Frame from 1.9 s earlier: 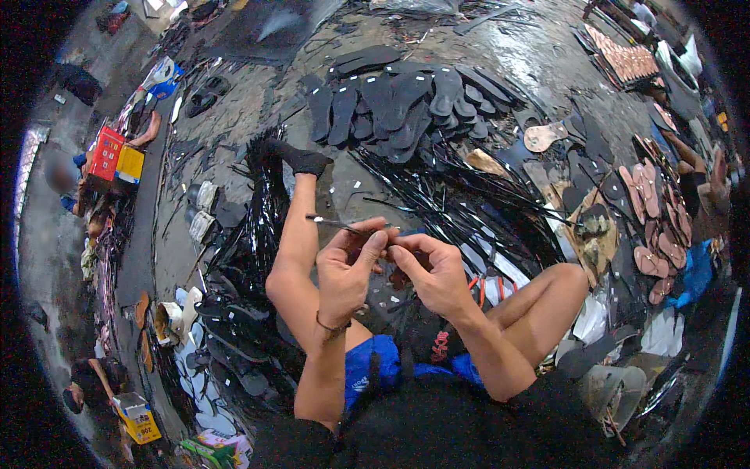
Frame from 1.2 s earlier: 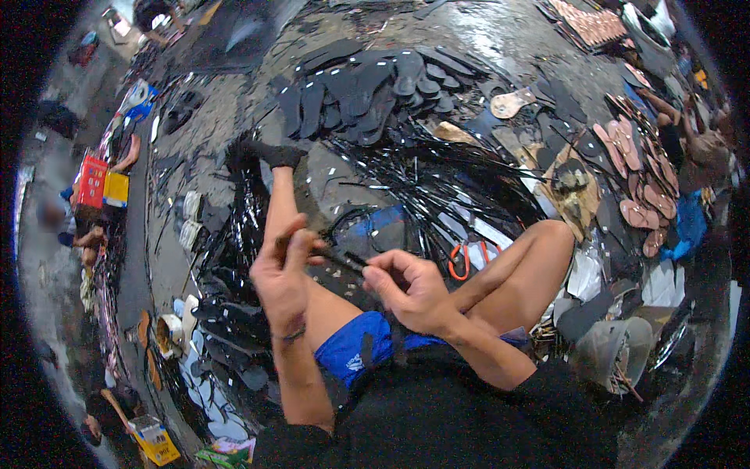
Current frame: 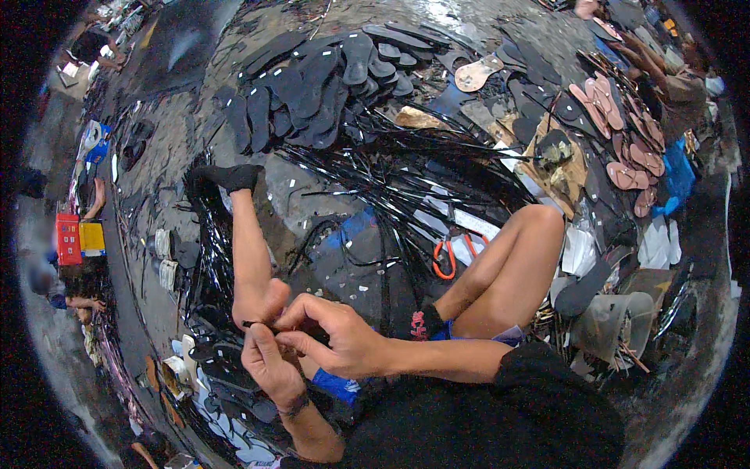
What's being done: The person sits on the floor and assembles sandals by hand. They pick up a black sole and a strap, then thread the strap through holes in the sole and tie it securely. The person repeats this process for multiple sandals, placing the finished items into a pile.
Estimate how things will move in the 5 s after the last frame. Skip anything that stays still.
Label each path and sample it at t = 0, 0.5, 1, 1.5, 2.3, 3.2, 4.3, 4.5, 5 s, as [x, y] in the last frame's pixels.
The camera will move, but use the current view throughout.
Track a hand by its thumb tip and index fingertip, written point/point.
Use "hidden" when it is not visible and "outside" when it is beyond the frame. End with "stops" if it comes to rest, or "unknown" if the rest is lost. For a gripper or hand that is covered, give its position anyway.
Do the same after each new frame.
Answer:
bundle of black sandal straps: [272, 332] [285, 343] [315, 246] [284, 266] [247, 306] [268, 294] [249, 331] [291, 309] [281, 300]
left hand: [252, 324]/[268, 309] [220, 298]/[235, 293] [310, 184]/[316, 183] [256, 227]/[253, 208] [223, 243]/[206, 220] [279, 267]/[267, 226] [163, 316]/[174, 298] [282, 277]/[285, 264] [218, 272]/[254, 270]
right hand: [285, 339]/[283, 325] [409, 159]/[412, 158] [362, 232]/[362, 247] [337, 254]/[330, 248] [306, 275]/[301, 264] [308, 289]/[299, 269] [464, 213]/[459, 206] [326, 312]/[318, 297] [294, 305]/[284, 280]

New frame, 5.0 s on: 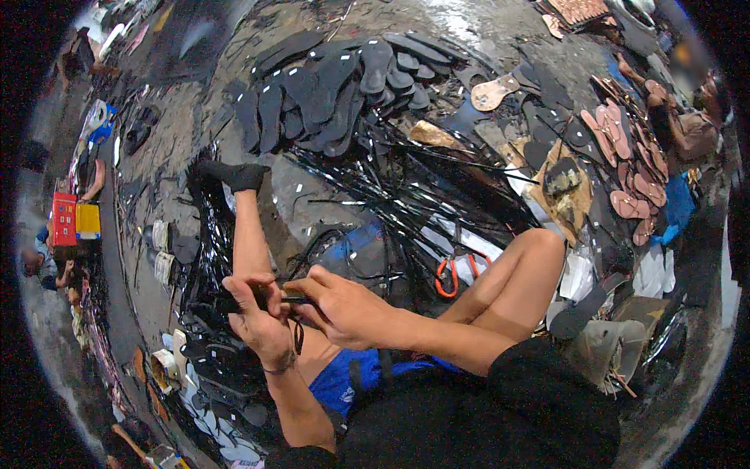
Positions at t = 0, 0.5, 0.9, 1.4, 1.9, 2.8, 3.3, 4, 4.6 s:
bundle of black sandal straps: [287, 311] [292, 344] [336, 270] [300, 279] [290, 315] [292, 311] [297, 317] [300, 318] [328, 335]
left hand: [223, 279]/[260, 278] [209, 300]/[235, 311] [330, 205]/[335, 197] [303, 238]/[314, 234] [247, 263]/[256, 261] [271, 255]/[272, 241] [288, 258]/[283, 247] [300, 265]/[291, 247] [370, 273]/[350, 287]
right hand: [299, 317]/[290, 290] [388, 167]/[402, 163] [367, 189]/[361, 194] [343, 243]/[358, 217] [307, 283]/[306, 281] [314, 280]/[311, 257] [334, 281]/[329, 271] [332, 291]/[329, 281] [349, 394]/[294, 345]

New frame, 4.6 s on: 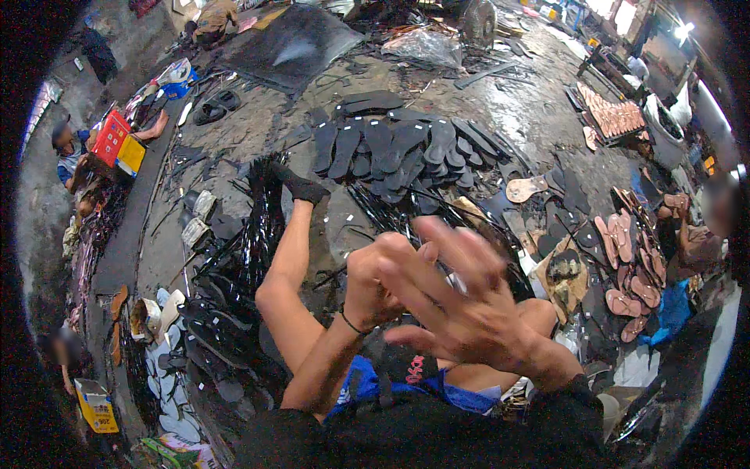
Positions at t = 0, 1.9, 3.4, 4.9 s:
bundle of black sandal straps: [387, 293] [266, 301] [342, 292] [395, 330]
left hand: [434, 253]/[415, 263] [175, 238]/[196, 246] [361, 249]/[359, 247] [417, 300]/[414, 291]
right hand: [394, 333]/[391, 266] [378, 291]/[382, 295] [395, 266]/[390, 261] [398, 364]/[398, 291]

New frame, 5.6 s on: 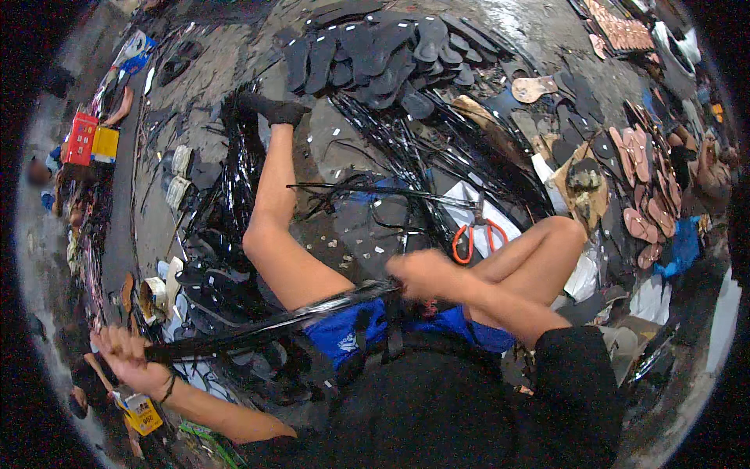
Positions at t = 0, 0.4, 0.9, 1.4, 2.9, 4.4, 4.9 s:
bundle of black sandal straps: [252, 333] [293, 310] [335, 228] [336, 249] [302, 242] [359, 267] [314, 278]
left hand: [96, 334]/[113, 345] [228, 243]/[249, 262] [344, 139]/[340, 131] [337, 153]/[338, 157] [290, 171]/[294, 162] [386, 228]/[387, 223] [172, 199]/[206, 232]
right hand: [401, 292]/[402, 275] [359, 180]/[362, 180] [379, 171]/[363, 165] [382, 232]/[378, 231] [446, 167]/[442, 149] [471, 336]/[557, 239] [330, 314]/[326, 275]

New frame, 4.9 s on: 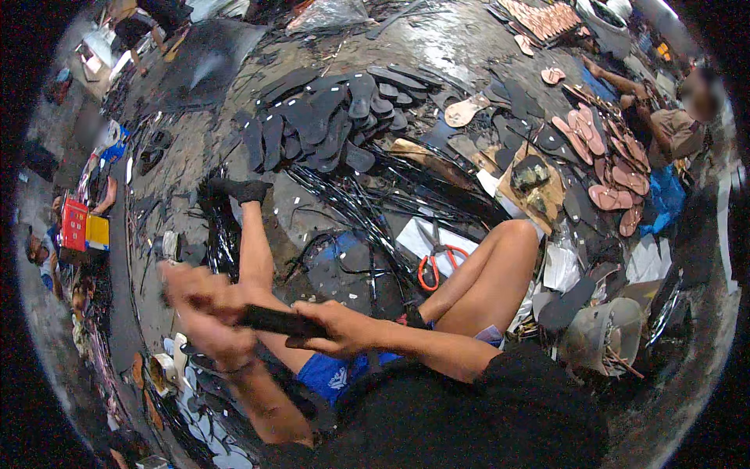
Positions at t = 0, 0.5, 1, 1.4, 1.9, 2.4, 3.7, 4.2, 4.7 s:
bundle of black sandal straps: [275, 320] [199, 351] [294, 354] [319, 303] [312, 271] [331, 312] [343, 346] [307, 267] [288, 268]
left hand: [162, 271]/[189, 293] [85, 338]/[98, 345] [224, 293]/[235, 303] [289, 235]/[301, 249] [293, 206]/[301, 215] [331, 249]/[333, 256] [340, 297]/[339, 294] [320, 232]/[267, 199] [312, 229]/[297, 210]
right hand: [298, 350]/[288, 319] [383, 259]/[390, 259] [371, 220]/[376, 215] [374, 203]/[379, 210] [408, 246]/[411, 237] [326, 181]/[331, 197] [407, 137]/[373, 152] [348, 231]/[338, 236] [359, 223]/[355, 189]

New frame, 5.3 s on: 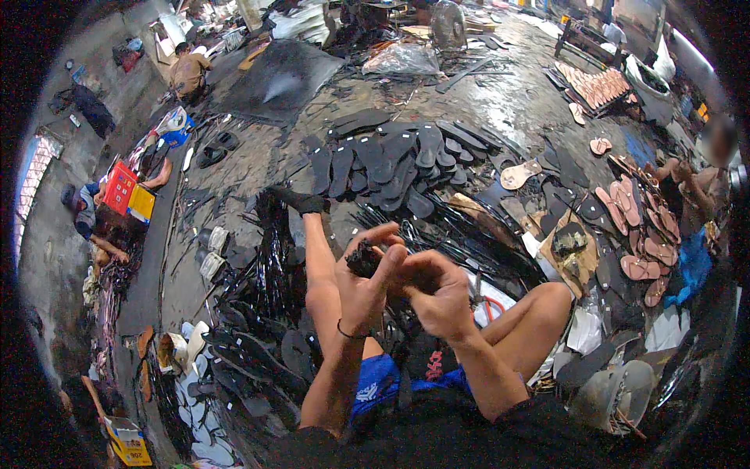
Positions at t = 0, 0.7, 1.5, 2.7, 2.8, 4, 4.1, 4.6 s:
bundle of black sandal straps: [369, 267] [309, 294] [363, 359] [398, 308] [391, 305] [379, 286] [381, 289] [382, 297]
few loose black straps: hidden hidden [421, 248] [536, 153] [508, 166] [402, 246] [409, 244] [408, 259]
left hand: [399, 245]/[394, 230] [194, 212]/[210, 235] [348, 294]/[355, 309] [395, 245]/[375, 238] [406, 234]/[394, 225] [393, 235]/[368, 201] [392, 232]/[368, 201] [389, 232]/[373, 207]
right hand: [401, 283]/[396, 267] [351, 337]/[344, 315] [420, 243]/[425, 244] [541, 158]/[533, 167] [512, 175]/[502, 184] [419, 266]/[412, 242] [425, 267]/[417, 243] [425, 267]/[418, 257]

